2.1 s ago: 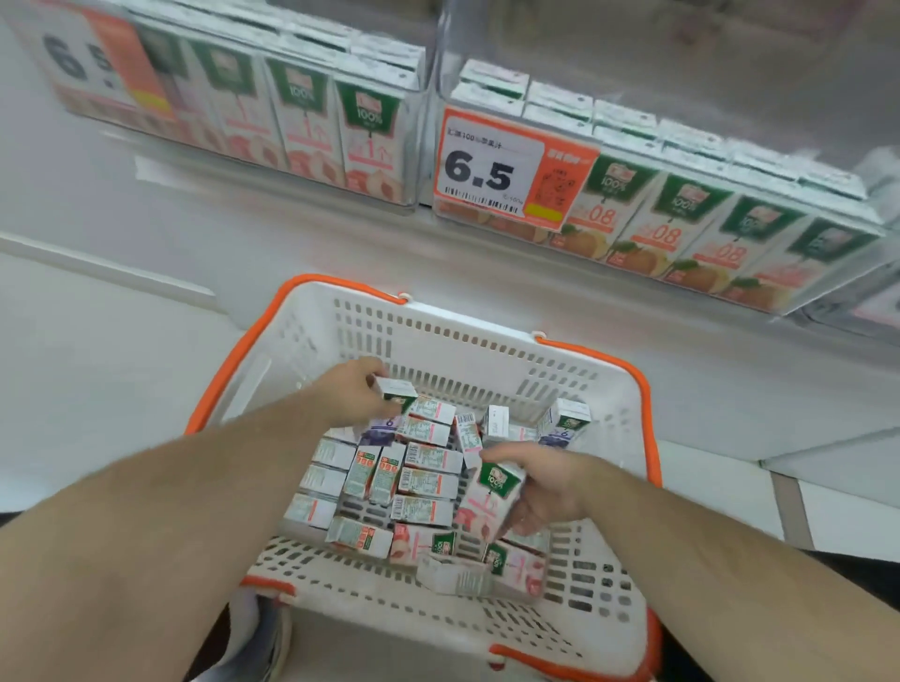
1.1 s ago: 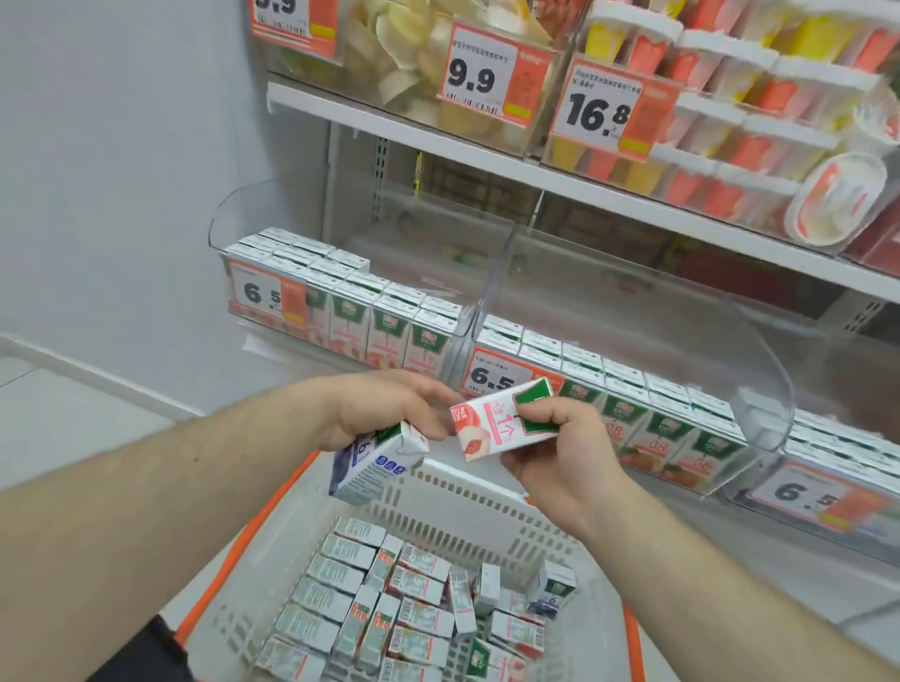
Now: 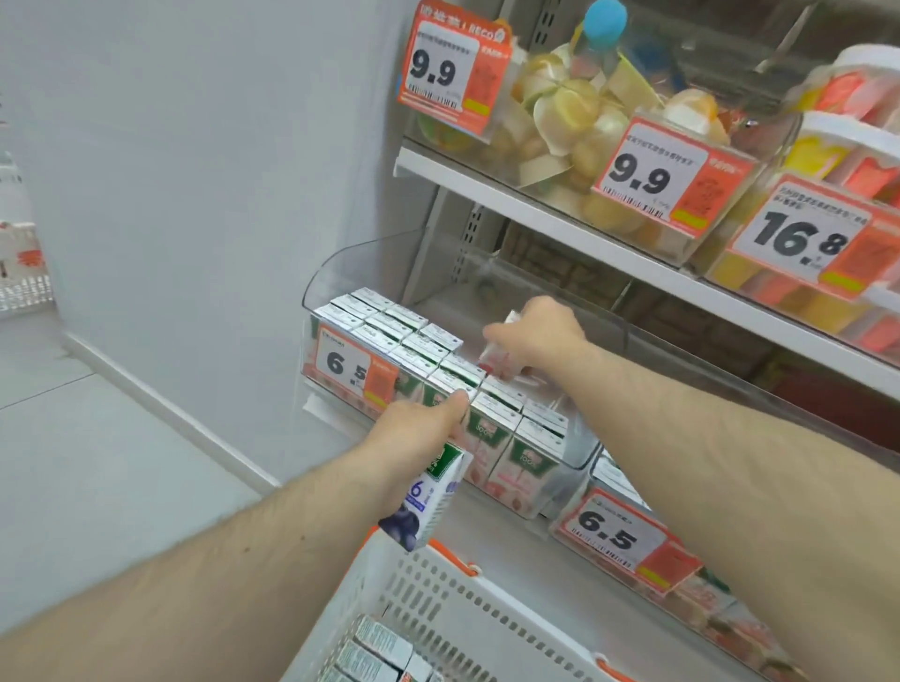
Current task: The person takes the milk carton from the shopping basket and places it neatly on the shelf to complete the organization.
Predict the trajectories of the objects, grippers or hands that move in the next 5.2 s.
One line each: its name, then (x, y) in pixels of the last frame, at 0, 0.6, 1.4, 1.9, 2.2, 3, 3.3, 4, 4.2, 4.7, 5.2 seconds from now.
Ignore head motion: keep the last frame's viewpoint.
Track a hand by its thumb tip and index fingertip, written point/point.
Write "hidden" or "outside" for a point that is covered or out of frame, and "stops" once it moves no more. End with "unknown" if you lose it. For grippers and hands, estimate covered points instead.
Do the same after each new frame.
pink peach drink carton: (503, 352) (471, 358) stops
purple grape drink carton: (426, 496) (442, 486) outside outside outside outside outside outside outside hidden hidden
left hand: (461, 388)/(452, 426) (456, 382)/(452, 417) (702, 476)/(726, 542) outside outside outside outside outside outside outside outside
right hand: (491, 330)/(514, 340) (472, 304)/(466, 364) (704, 598)/(720, 559) outside outside outside outside outside outside outside outside

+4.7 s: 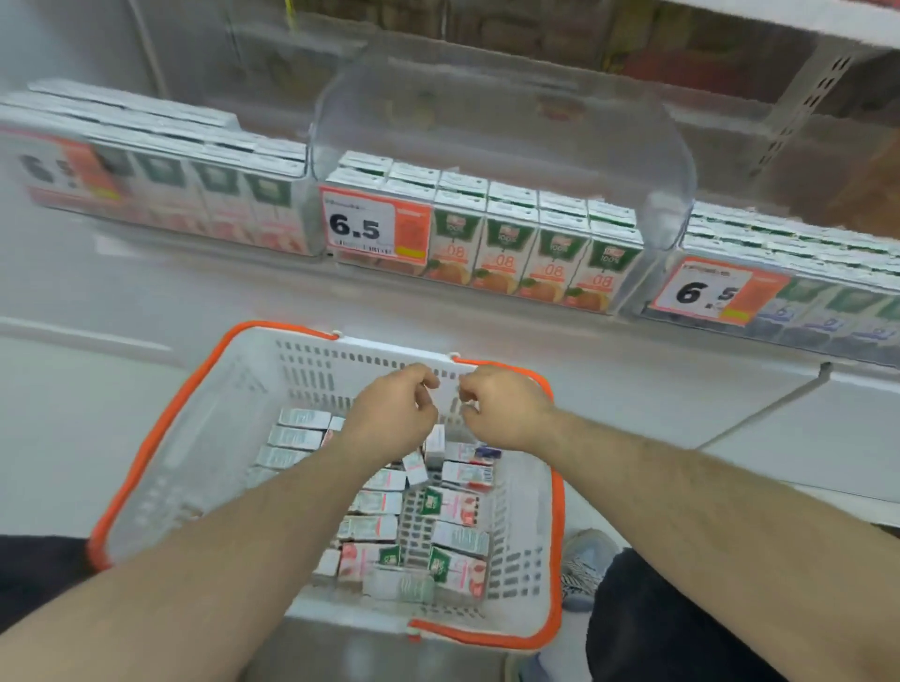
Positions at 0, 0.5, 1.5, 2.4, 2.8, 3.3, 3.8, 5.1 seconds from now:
pink peach drink carton: (415, 467) (411, 458) (367, 375) (426, 337) (523, 308) (627, 278) (625, 273) (442, 260)
purple grape drink carton: (487, 451) (479, 437) (457, 398) (550, 282) (648, 237) (727, 158) (685, 185) hidden
left hand: (424, 395)/(436, 380) (401, 463)/(402, 435) (355, 330)/(398, 366) (529, 260)/(511, 296) (646, 256)/(622, 252) (691, 208)/(678, 207) (671, 207)/(651, 219) (442, 205)/(449, 210)
right hand: (466, 401)/(465, 401) (470, 431)/(468, 420) (466, 396)/(468, 384) (556, 266)/(556, 238) (669, 211)/(657, 207) (731, 123)/(740, 127) (674, 186)/(682, 190) (458, 249)/(463, 228)

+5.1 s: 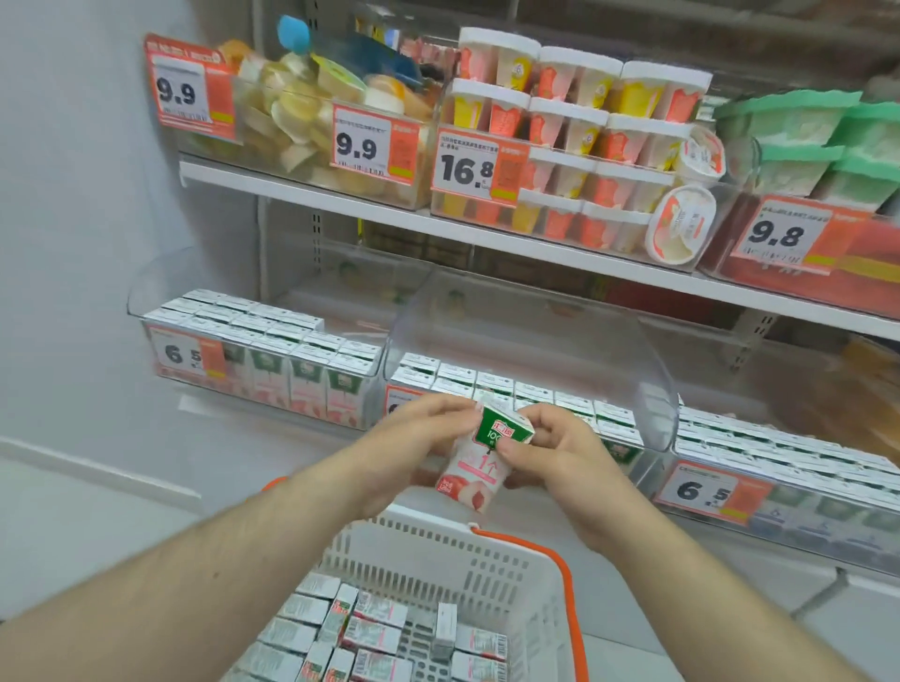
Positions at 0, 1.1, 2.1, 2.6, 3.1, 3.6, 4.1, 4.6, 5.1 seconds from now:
pink peach drink carton: (482, 458) (340, 321) (335, 329) stops
pink peach drink carton: hidden hidden hidden outside outside outside (394, 606) (431, 542) (509, 569)
purple grape drink carton: (444, 630) (444, 630) (444, 630) (444, 630) (444, 630) (441, 622) (456, 599) (519, 558) (582, 500)
left hand: (485, 419)/(488, 417) (310, 353)/(312, 365) (355, 446)/(361, 448) (383, 635)/(377, 644) outside outside/(383, 676) (383, 589)/(373, 586) (450, 499)/(456, 508) (585, 566)/(591, 507)
right hand: (494, 450)/(498, 433) (339, 321)/(348, 319) (349, 354)/(334, 355) (463, 651)/(444, 663) outside (422, 627)/(445, 593) (465, 597)/(473, 562) (548, 546)/(516, 520) (619, 492)/(582, 467)

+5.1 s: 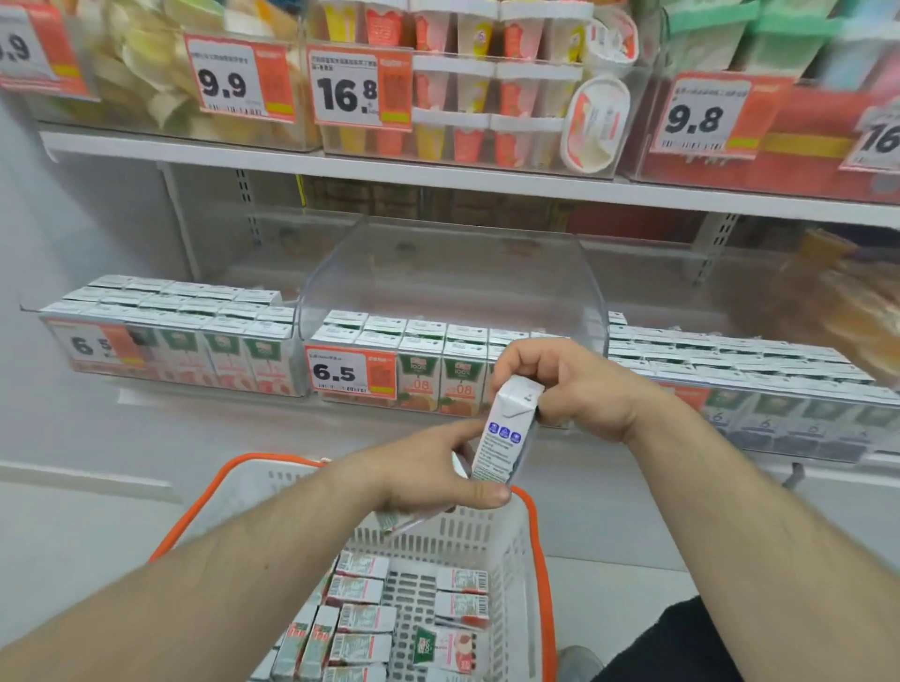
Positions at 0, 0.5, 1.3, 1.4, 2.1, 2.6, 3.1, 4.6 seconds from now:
pink peach drink carton: (418, 509) (494, 475) (596, 429) (596, 431) (567, 381) (470, 407) (349, 351) (299, 300)
purple grape drink carton: (506, 432) (550, 365) (640, 325) (643, 326) hidden hidden hidden hidden
left hand: (512, 496)/(519, 438) (554, 394)/(529, 354) (638, 373)/(637, 336) (637, 372)/(638, 335) (543, 299)/(572, 325) (439, 332)/(471, 348) (355, 391)/(358, 345) (239, 352)/(251, 310)
right hand: (538, 419)/(499, 398) (568, 302)/(565, 339) (632, 318)/(628, 327) (629, 320)/(636, 330) (642, 237)/(637, 286) (468, 395)/(474, 379) (355, 371)/(365, 339) (239, 256)/(285, 287)

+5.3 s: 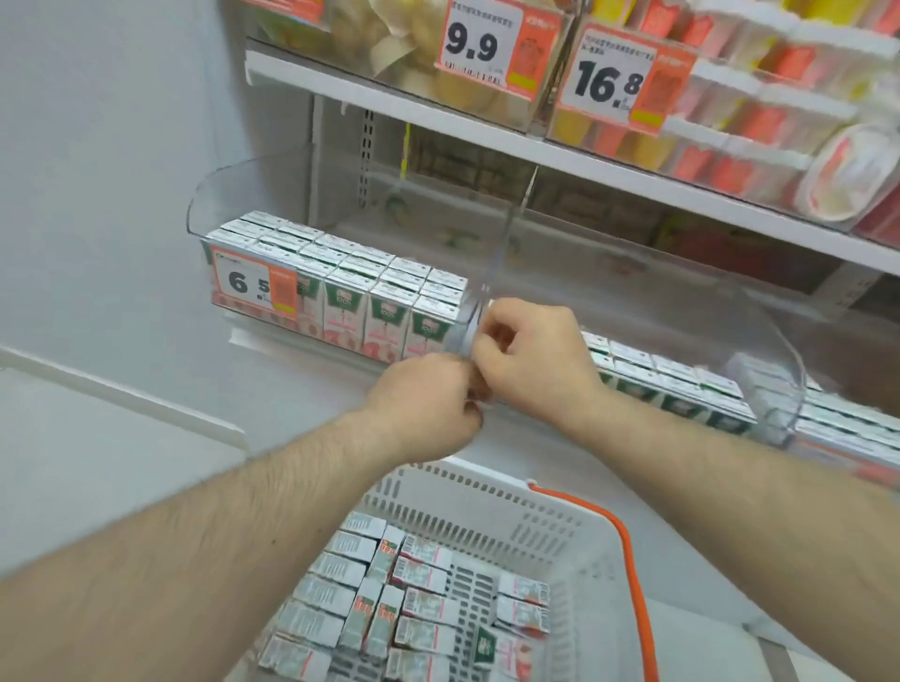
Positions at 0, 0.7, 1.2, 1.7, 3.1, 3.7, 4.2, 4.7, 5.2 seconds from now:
pink peach drink carton: (503, 654) (503, 654) (503, 654) (496, 629) (507, 402) (389, 267) (309, 179) (276, 208) (281, 210)
orange-and-white apple drink carton: (418, 667) (418, 667) (421, 654) (424, 643) (425, 466) (292, 374) (276, 331) (286, 335) (284, 335)
left hand: (469, 400)/(489, 396) (426, 564)/(430, 563) (458, 676)/(408, 632) (429, 612)/(428, 638) (514, 427)/(525, 389) (386, 304)/(396, 289) (282, 247)/(285, 280) (286, 254)/(291, 282) (283, 254)/(290, 285)
right hand: (485, 339)/(482, 349) (529, 571)/(520, 569) (477, 655)/(527, 637) (473, 623)/(519, 633) (489, 391)/(485, 405) (357, 268)/(372, 259) (304, 151)/(327, 168) (267, 207)/(285, 220) (288, 197)/(296, 231)

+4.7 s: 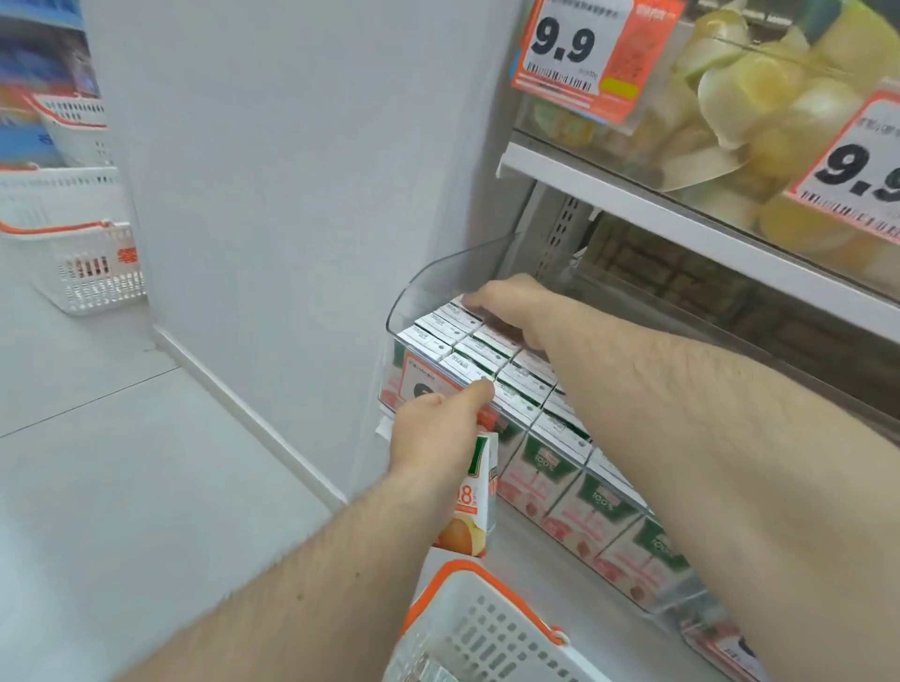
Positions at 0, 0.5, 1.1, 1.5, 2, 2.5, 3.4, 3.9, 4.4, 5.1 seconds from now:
orange-and-white apple drink carton: (468, 495) (466, 494) (663, 672) outside outside (864, 532) (779, 514) (781, 517) (781, 517) hidden
left hand: (489, 380)/(480, 410) (486, 381)/(479, 415) (643, 489)/(681, 558) (788, 570)/(831, 661) outside (760, 666)/(816, 565) (769, 652)/(803, 548) (797, 680)/(824, 576) outside outside
right hand: (464, 300)/(478, 316) (490, 293)/(487, 332) (703, 552)/(720, 588) outside/(864, 678) outside (880, 494)/(868, 494) (784, 504)/(781, 516) (785, 494)/(810, 509) outside outside

